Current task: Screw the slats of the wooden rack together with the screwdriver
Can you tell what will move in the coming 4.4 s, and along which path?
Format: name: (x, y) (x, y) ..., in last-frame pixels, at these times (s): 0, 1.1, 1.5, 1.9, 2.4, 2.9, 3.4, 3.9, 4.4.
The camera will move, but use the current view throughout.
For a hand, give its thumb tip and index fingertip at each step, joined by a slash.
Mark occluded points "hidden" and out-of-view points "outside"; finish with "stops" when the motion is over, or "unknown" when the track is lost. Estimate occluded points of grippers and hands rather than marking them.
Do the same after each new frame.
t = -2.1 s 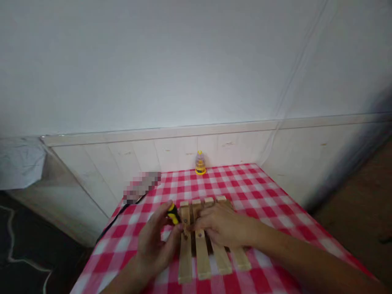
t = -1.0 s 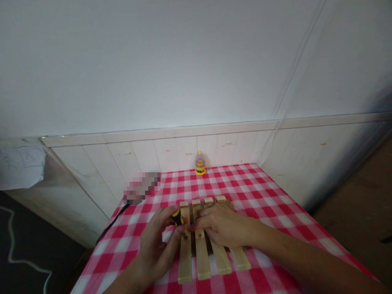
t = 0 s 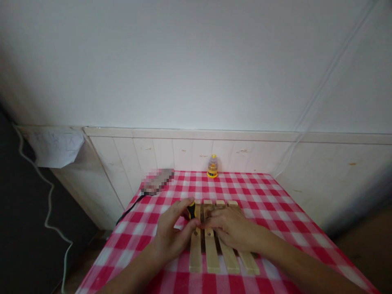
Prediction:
yellow and black screwdriver: (192, 212) (193, 216) (191, 216) (182, 200) (189, 204) (191, 207) stops
left hand: (193, 219)/(190, 201) (194, 222)/(192, 204) (191, 222)/(191, 205) (185, 204)/(176, 186) (191, 209)/(186, 193) (192, 211)/(189, 194) stops

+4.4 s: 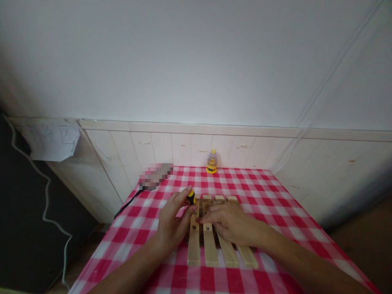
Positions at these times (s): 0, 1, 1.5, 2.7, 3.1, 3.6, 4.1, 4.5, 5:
left hand: (190, 205)/(190, 188) (188, 202)/(182, 184) (189, 207)/(182, 188) (187, 207)/(185, 190) (188, 204)/(188, 190) (188, 205)/(183, 185) (189, 205)/(184, 189) stops

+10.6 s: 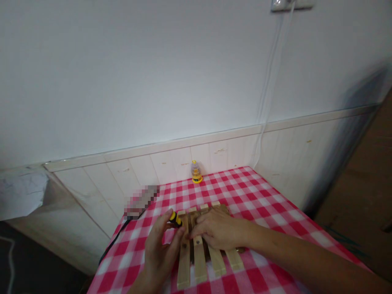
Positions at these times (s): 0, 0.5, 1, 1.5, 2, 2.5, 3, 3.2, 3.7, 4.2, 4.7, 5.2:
yellow and black screwdriver: (178, 220) (176, 219) (176, 219) (175, 220) (171, 222) (173, 230) (173, 230) (172, 232) (173, 233) (175, 233) (175, 232) (172, 232)
left hand: (179, 226)/(170, 211) (177, 224)/(169, 209) (176, 225)/(168, 209) (177, 225)/(169, 211) (174, 227)/(162, 211) (175, 233)/(165, 216) (177, 231)/(167, 217) (178, 232)/(166, 219) (176, 235)/(168, 222) (174, 237)/(169, 221) (174, 240)/(170, 220) (173, 234)/(168, 219)

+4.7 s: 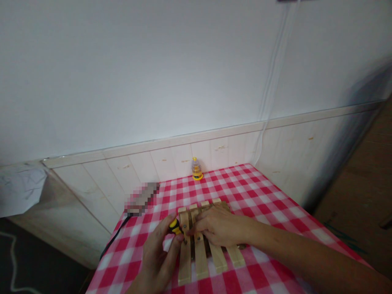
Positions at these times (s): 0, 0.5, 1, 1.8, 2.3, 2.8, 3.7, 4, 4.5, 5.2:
yellow and black screwdriver: (176, 229) (173, 229) (173, 227) (172, 228) (173, 225) (171, 216) (174, 216) stops
left hand: (175, 237)/(171, 217) (174, 231)/(169, 216) (173, 231)/(168, 212) (175, 230)/(168, 217) (174, 230)/(166, 214) (174, 219)/(161, 204) (175, 222)/(167, 208) stops

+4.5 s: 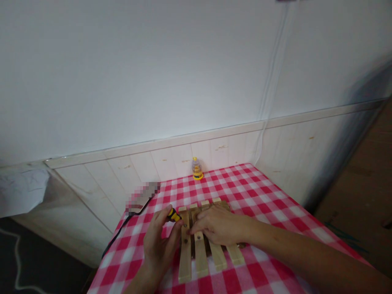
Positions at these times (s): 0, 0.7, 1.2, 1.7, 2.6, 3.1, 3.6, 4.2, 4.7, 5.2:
yellow and black screwdriver: (176, 217) (177, 216) (177, 216) (175, 216) (172, 226) stops
left hand: (177, 220)/(171, 208) (175, 221)/(169, 208) (176, 221)/(170, 208) (174, 222)/(169, 206) (176, 228)/(166, 213) (177, 229)/(171, 214) (175, 230)/(170, 212) (176, 230)/(170, 216) (173, 230)/(169, 213) (171, 231)/(165, 213)

